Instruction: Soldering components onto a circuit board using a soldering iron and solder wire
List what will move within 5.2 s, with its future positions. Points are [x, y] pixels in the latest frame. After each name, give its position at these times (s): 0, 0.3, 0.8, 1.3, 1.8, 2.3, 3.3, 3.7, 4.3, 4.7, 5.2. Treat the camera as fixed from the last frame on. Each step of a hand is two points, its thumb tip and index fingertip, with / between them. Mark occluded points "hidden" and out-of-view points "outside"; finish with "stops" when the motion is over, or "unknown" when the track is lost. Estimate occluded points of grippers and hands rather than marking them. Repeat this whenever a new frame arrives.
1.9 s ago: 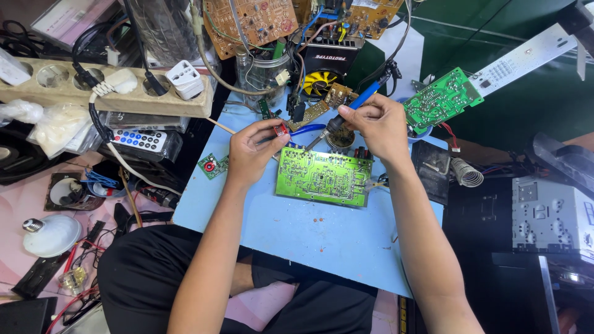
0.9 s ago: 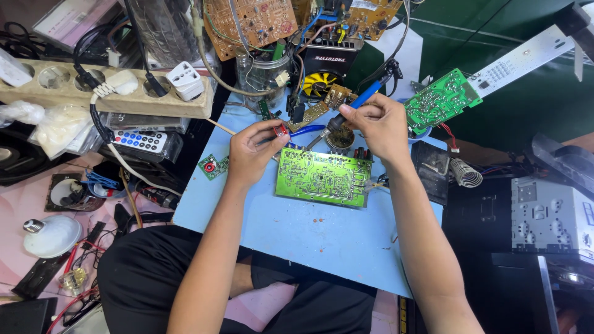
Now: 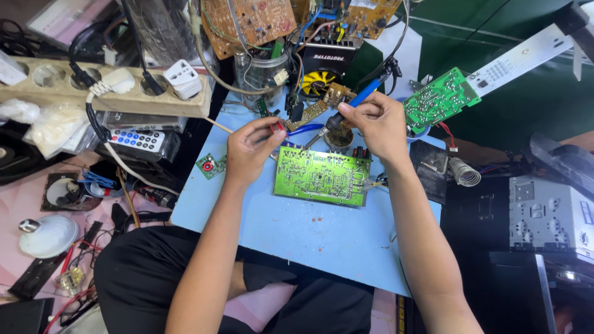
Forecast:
left hand: [286, 134]/[277, 118] [278, 129]/[275, 112] [279, 134]/[274, 110] [283, 137]/[279, 115] [281, 133]/[279, 117] [274, 128]/[277, 114] [281, 134]/[273, 109] [283, 135]/[275, 112] [279, 133]/[276, 115] stops
right hand: [340, 106]/[351, 106] [345, 104]/[356, 105] [349, 102]/[359, 102] stops

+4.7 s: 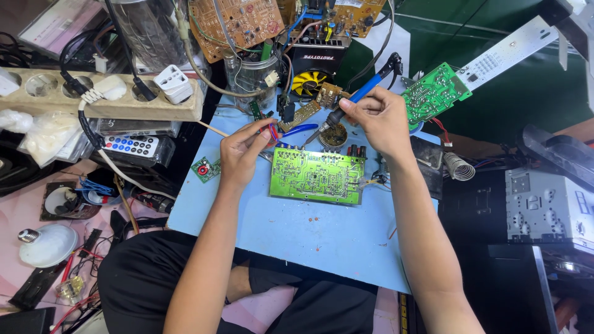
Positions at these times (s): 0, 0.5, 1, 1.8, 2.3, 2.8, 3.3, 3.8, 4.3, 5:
red solder wire spool: [272, 133] [274, 137] [268, 128] [271, 132] [269, 136] [264, 134] [261, 125] [255, 125] stops
left hand: [270, 133]/[271, 121] [269, 132]/[273, 126] [274, 137]/[269, 114] [272, 134]/[269, 118] [267, 130]/[268, 123] [260, 127]/[260, 116] [257, 123]/[256, 114] [254, 125]/[250, 115] [255, 126]/[255, 116] [252, 121]/[256, 118]

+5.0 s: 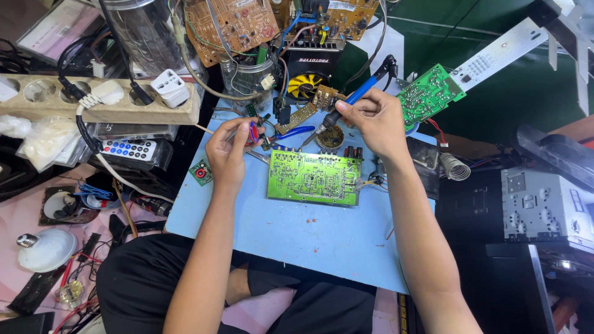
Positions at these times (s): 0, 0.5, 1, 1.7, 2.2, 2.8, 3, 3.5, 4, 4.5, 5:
blue-handled soldering iron: [347, 103] [347, 103] [347, 103] [347, 103] [347, 103] [348, 103] [353, 101] [368, 97] [378, 100] [372, 106] [373, 112]
red solder wire spool: [251, 133] [254, 126] [254, 130] [254, 130] [254, 125] [255, 127] [258, 129] [326, 107] [365, 86] [361, 101] [356, 107]
left hand: [247, 124]/[252, 120] [261, 133]/[254, 118] [254, 127]/[254, 120] [247, 123]/[252, 117] [255, 134]/[251, 111] [259, 129]/[254, 117] [263, 133]/[258, 122] [344, 107]/[342, 99] [386, 88]/[391, 82] [380, 82]/[384, 77] [385, 67]/[383, 68]
right hand: [338, 106]/[346, 101] [338, 104]/[347, 101] [339, 105]/[347, 101] [339, 105]/[347, 101] [338, 104]/[346, 101] [340, 105]/[348, 101] [343, 104]/[351, 100] [356, 99]/[362, 94] [355, 103]/[361, 83] [350, 112]/[357, 96] [345, 123]/[353, 114]

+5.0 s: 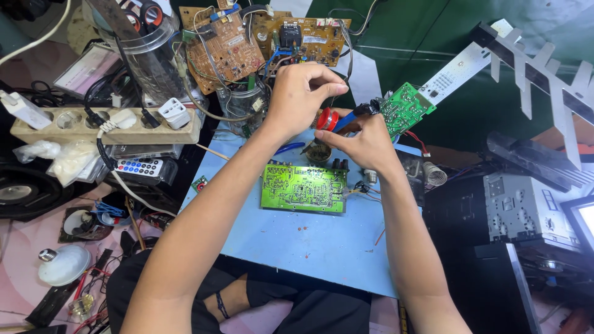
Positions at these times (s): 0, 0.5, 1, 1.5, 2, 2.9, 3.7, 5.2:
blue-handled soldering iron: [342, 123] [344, 121] [341, 122] [345, 121] [344, 121] [345, 121] [357, 115] [356, 116]
red solder wire spool: [327, 120] [336, 115] [333, 119] [334, 116] [334, 118] [333, 120] [323, 118] [297, 105]
left hand: [346, 85]/[345, 86] [334, 111]/[330, 98] [331, 115]/[336, 102] [328, 124]/[336, 100] [320, 122]/[332, 100] [321, 125]/[331, 104] [321, 127]/[332, 108] [303, 112]/[308, 91]
right hand: [318, 134]/[326, 126] [323, 126]/[333, 115] [319, 132]/[332, 121] [321, 133]/[336, 118] [322, 133]/[334, 118] [322, 134]/[335, 117] [337, 113]/[340, 108] [332, 128]/[340, 106]

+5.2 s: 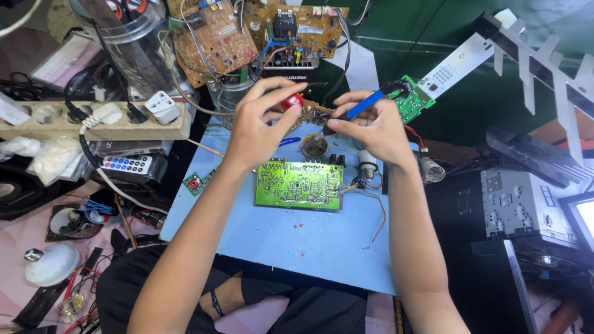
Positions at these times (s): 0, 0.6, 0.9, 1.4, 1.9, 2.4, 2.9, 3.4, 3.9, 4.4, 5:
blue-handled soldering iron: [354, 112] [356, 108] [352, 107] [351, 107] [341, 108] [334, 115] [331, 120] [335, 119] [334, 119] [339, 122] [339, 122]
red solder wire spool: [292, 101] [267, 156] [263, 162] [290, 139] [268, 139] [269, 147] [270, 149] [273, 150] stops
left hand: [298, 109]/[303, 87] [276, 166]/[287, 159] [271, 171]/[277, 167] [299, 145]/[299, 123] [278, 148]/[273, 129] [279, 155]/[269, 137] [280, 157]/[271, 140] [283, 160]/[276, 141] stops
right hand: [329, 125]/[337, 102] [343, 114]/[352, 100] [339, 116]/[349, 99] [341, 115]/[347, 100] [331, 113]/[335, 109] [324, 116]/[326, 116] [320, 123]/[321, 119] [330, 120]/[330, 116] [332, 113]/[335, 112] [339, 112]/[341, 110] [340, 104]/[344, 112]

